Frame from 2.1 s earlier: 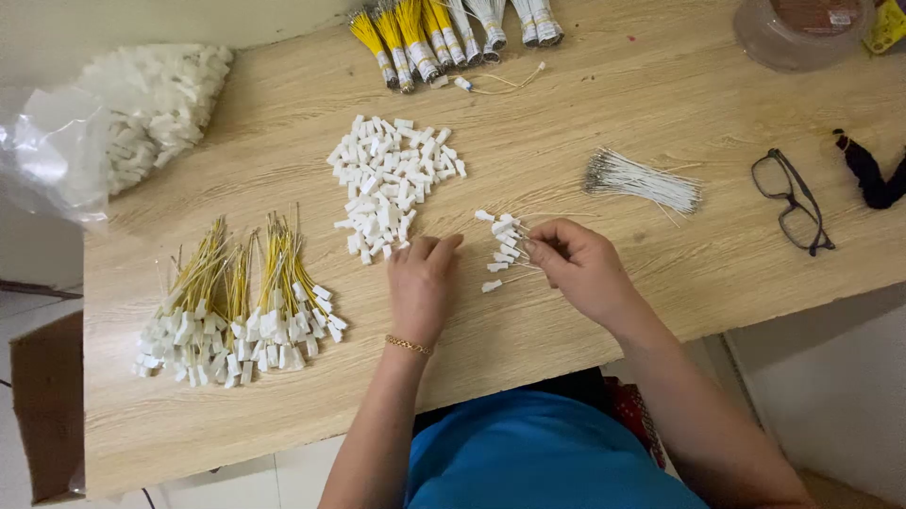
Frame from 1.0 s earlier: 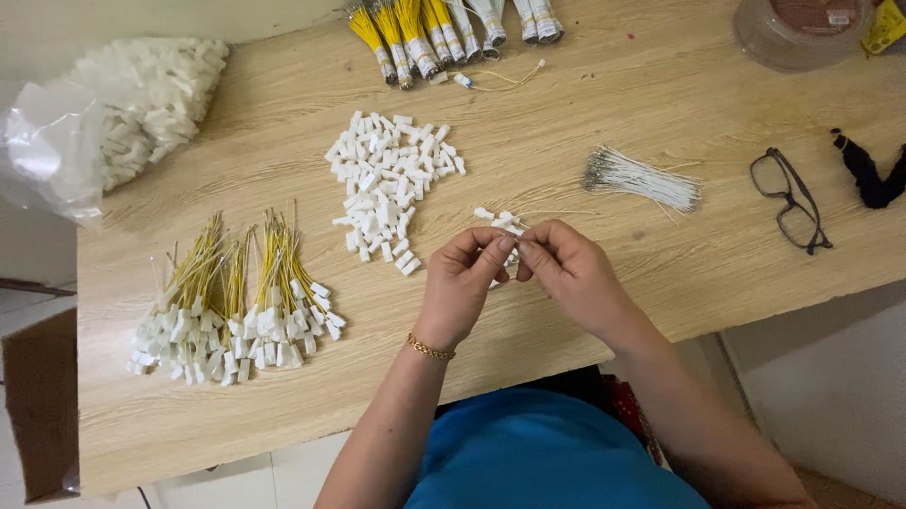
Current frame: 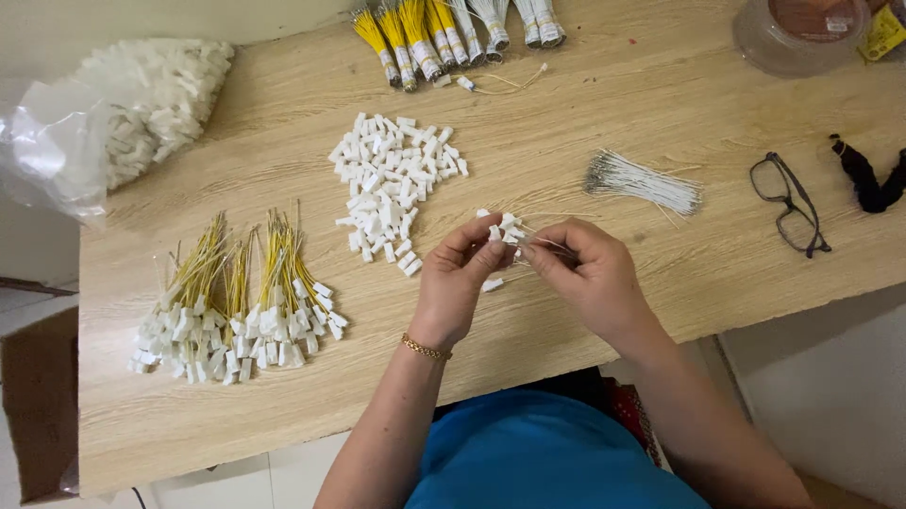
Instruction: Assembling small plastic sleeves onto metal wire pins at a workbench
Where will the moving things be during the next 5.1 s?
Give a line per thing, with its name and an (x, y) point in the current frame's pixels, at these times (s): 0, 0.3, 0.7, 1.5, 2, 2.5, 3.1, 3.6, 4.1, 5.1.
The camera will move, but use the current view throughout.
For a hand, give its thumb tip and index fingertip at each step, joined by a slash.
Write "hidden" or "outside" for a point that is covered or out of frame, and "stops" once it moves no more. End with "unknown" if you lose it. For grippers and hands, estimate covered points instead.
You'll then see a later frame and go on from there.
white plastic sleeve: (495, 233) (502, 242) (508, 252) (513, 260) (525, 226) (538, 219) stops
white plastic sleeve: hidden hidden hidden hidden hidden (452, 260) (500, 241) (509, 248) (513, 249) hidden
left hand: (501, 245)/(497, 219) (510, 252)/(511, 224) (516, 260)/(523, 235) (520, 263)/(526, 248) (413, 272)/(416, 263) (466, 262)/(465, 243) (492, 240)/(489, 231) (504, 246)/(496, 239) (509, 244)/(501, 240) (494, 227)/(471, 193)
right hand: (527, 249)/(530, 245) (539, 250)/(536, 245) (537, 256)/(544, 252) (530, 265)/(531, 265) (542, 231)/(536, 230) (538, 247)/(530, 239) (531, 253)/(532, 246) (530, 249)/(527, 244) (532, 254)/(534, 252) (532, 284)/(554, 211)

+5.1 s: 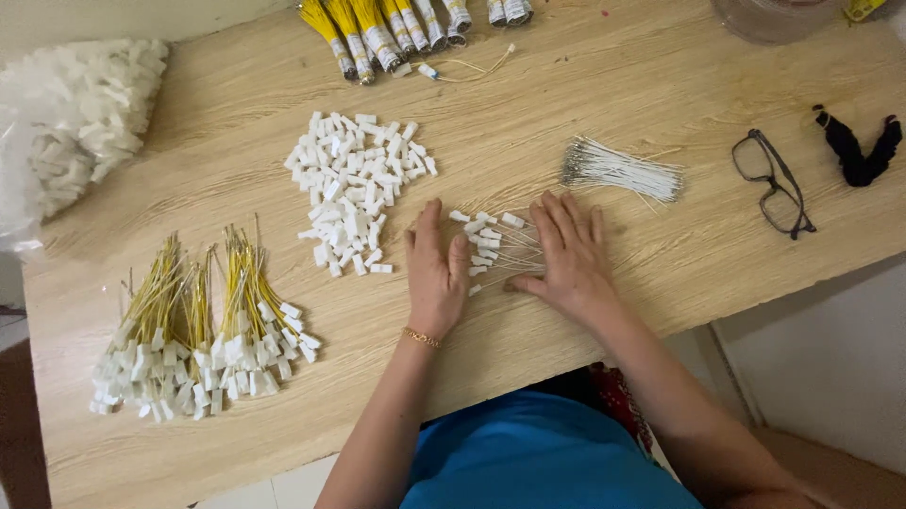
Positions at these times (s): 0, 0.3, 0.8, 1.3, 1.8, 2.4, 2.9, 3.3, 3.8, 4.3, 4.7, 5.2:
bunch of white wires with sleeves: (498, 246) (506, 236) (503, 228) (502, 234) (488, 232) (501, 210) (504, 186) (506, 132) (499, 138) stops
large bundle of bare white wires: (621, 170) (621, 170) (621, 170) (621, 170) (621, 170) (632, 174) (649, 199) (647, 200) (651, 210) stops
small bunch of white wires with metal pins: hidden hidden hidden hidden hidden hidden hidden hidden (690, 161) (514, 292) (533, 257) (528, 230)
white plastic sleeve: (512, 221) (515, 219) (510, 215) (501, 217) (488, 197) hidden hidden hidden hidden hidden hidden hidden
left hand: (465, 237)/(440, 199) (482, 235)/(467, 195) (494, 233)/(480, 196) (484, 240)/(488, 206) (457, 270)/(453, 246) (474, 242)/(481, 218) (528, 202)/(529, 194) (524, 137)/(527, 136) (557, 236)/(566, 210) (498, 266)/(497, 225) (425, 181)/(428, 159) (423, 186)/(425, 194)
right hand: (511, 288)/(529, 211) (506, 277)/(522, 211) (524, 230)/(525, 221) (522, 227)/(522, 223) (505, 258)/(503, 229) (553, 195)/(560, 157) (619, 196)/(628, 166) (630, 193)/(643, 182) (686, 158)/(687, 156) (504, 298)/(512, 298) (521, 263)/(518, 255) (516, 237)/(513, 235)

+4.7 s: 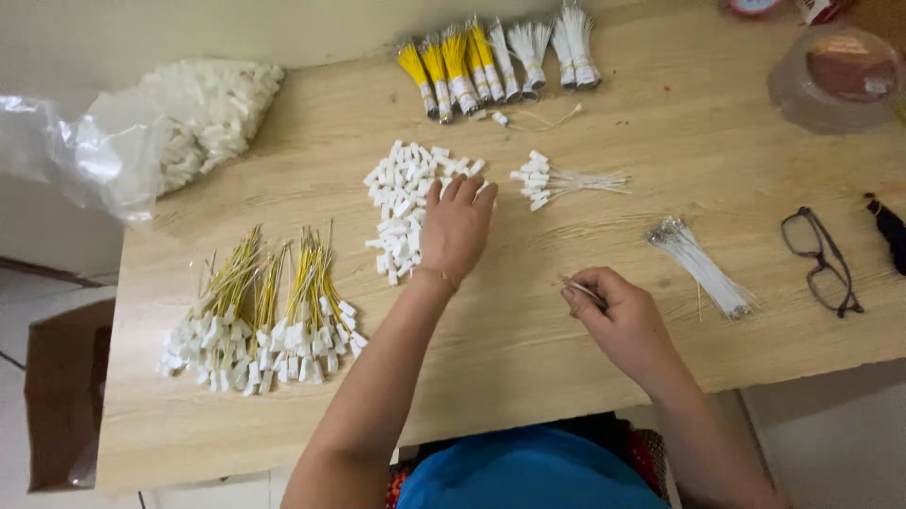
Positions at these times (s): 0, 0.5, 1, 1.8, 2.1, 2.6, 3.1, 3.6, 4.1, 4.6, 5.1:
small bunch of white wires with metal pins: (583, 290) (582, 265) (559, 279) (556, 295) (560, 299) (559, 300) (556, 298) (554, 297) (551, 290) (540, 275) (563, 246)
white plastic sleeve: hidden hidden hidden (523, 294) (518, 287) (525, 298) (514, 286) (517, 287) (516, 286) (511, 269) (519, 256)
left hand: (487, 210)/(493, 191) (483, 215)/(483, 222) (480, 249)/(481, 252) (523, 292)/(525, 287) (514, 293)/(518, 275) (534, 308)/(535, 287) (507, 285)/(502, 278) (510, 284)/(505, 278) (510, 283)/(502, 279) (525, 269)/(511, 256) (480, 197)/(488, 197)
right hand: (572, 294)/(569, 286) (570, 269)/(567, 267) (550, 283)/(551, 285) (537, 297)/(539, 295) (542, 303)/(545, 299) (540, 302)/(542, 298) (541, 300)/(544, 298) (538, 302)/(544, 300) (543, 296)/(545, 292) (540, 280)/(539, 272) (559, 249)/(555, 248)

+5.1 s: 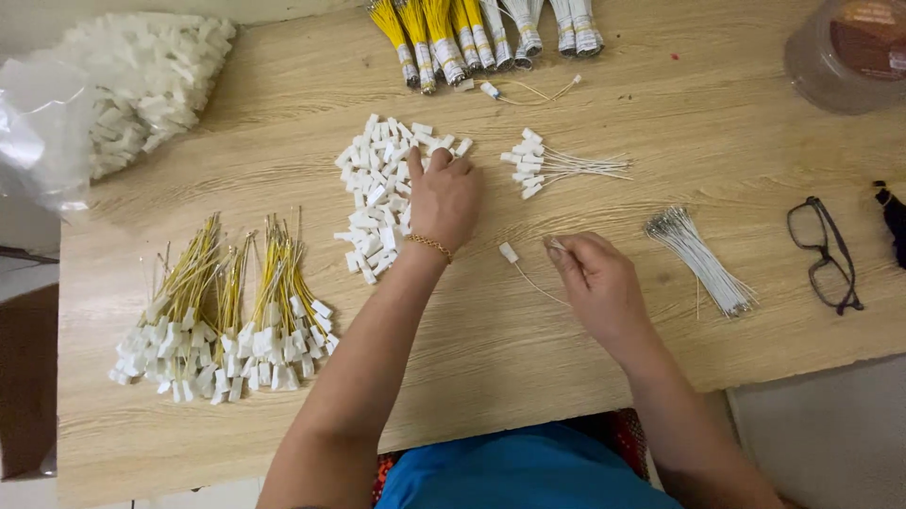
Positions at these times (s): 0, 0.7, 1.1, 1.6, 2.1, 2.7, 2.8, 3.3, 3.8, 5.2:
small bunch of white wires with metal pins: (558, 247) (543, 287) (562, 296) (570, 295) (561, 310) (546, 309) (549, 309) (533, 302) (538, 268) (566, 283)
white plastic sleeve: hidden hidden (520, 300) (518, 291) (510, 276) (513, 280) (509, 284) (510, 284) (512, 259) (490, 272)
left hand: (466, 184)/(474, 183) (518, 280)/(519, 265) (520, 291)/(526, 283) (513, 286)/(515, 269) (495, 271)/(498, 282) (503, 271)/(502, 286) (498, 270)/(500, 287) (505, 267)/(500, 287) (483, 234)/(464, 217) (470, 245)/(465, 246)
right hand: (553, 251)/(549, 248) (537, 286)/(531, 286) (537, 301)/(539, 295) (543, 302)/(545, 293) (539, 313)/(546, 309) (535, 311)/(540, 307) (535, 312)/(536, 303) (530, 303)/(533, 301) (536, 271)/(533, 266) (555, 292)/(551, 294)

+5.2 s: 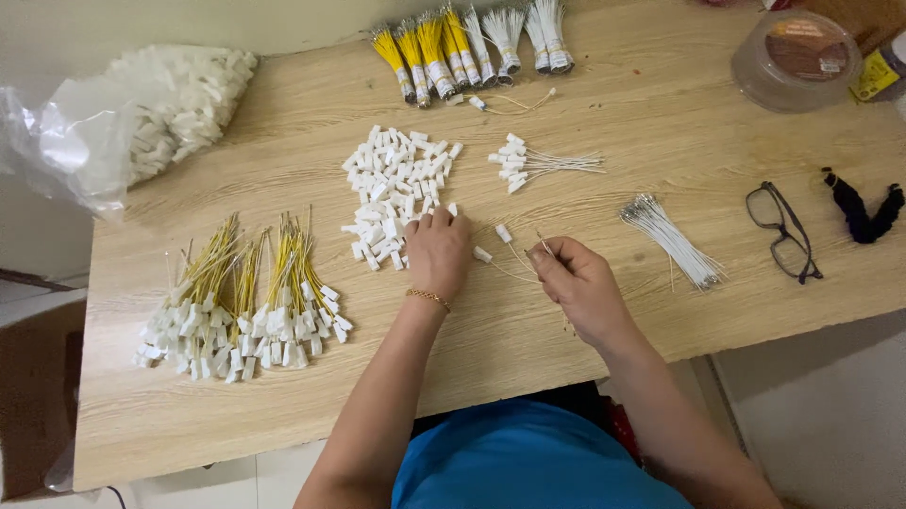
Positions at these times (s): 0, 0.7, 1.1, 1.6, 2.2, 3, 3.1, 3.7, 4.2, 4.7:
small bunch of white wires with metal pins: (546, 247) (536, 261) (536, 261) (530, 257) (528, 255) (543, 244) (531, 255) stops
white plastic sleeve: (453, 209) (453, 209) (453, 209) (453, 209) (453, 209) (465, 222) (468, 224) (483, 235) (498, 245) (500, 247)
left hand: (464, 232)/(460, 233) (486, 239)/(486, 241) (496, 238)/(494, 239) (503, 241)/(493, 244) (511, 242)/(499, 240) (484, 225)/(481, 214) (498, 240)/(499, 226) (506, 257)/(508, 256) (486, 242)/(491, 230) (487, 237)/(490, 239)
right hand: (537, 256)/(534, 259) (525, 259)/(523, 270) (525, 258)/(526, 268) (523, 262)/(523, 266) (520, 259)/(521, 258) (533, 248)/(527, 252) (525, 256)/(523, 266) stops

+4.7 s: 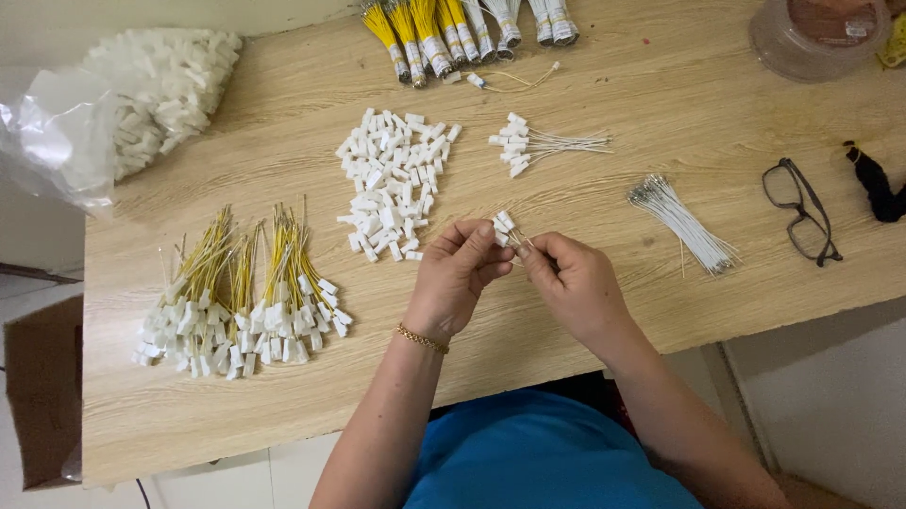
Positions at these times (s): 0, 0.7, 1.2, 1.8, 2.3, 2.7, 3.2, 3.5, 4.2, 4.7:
small bunch of white wires with metal pins: (535, 250) (535, 253) (520, 245) (518, 242) (526, 248) (535, 263) (527, 262) (522, 261) (520, 249) hidden
left hand: (487, 228)/(491, 229) (493, 230)/(492, 241) (501, 231)/(498, 243) (422, 230)/(407, 223) (432, 230)/(430, 210) (479, 246)/(481, 233) (480, 243)/(483, 234) (485, 243)/(485, 236) (495, 240)/(492, 232) (472, 250)/(472, 230)
right hand: (526, 247)/(523, 258) (526, 257)/(527, 257) (520, 250)/(522, 256) (522, 243)/(516, 243) (525, 252)/(520, 248) (525, 263)/(524, 260) (515, 258)/(522, 258) (509, 262)/(514, 258) (515, 250)/(517, 249) (609, 208)/(617, 196)

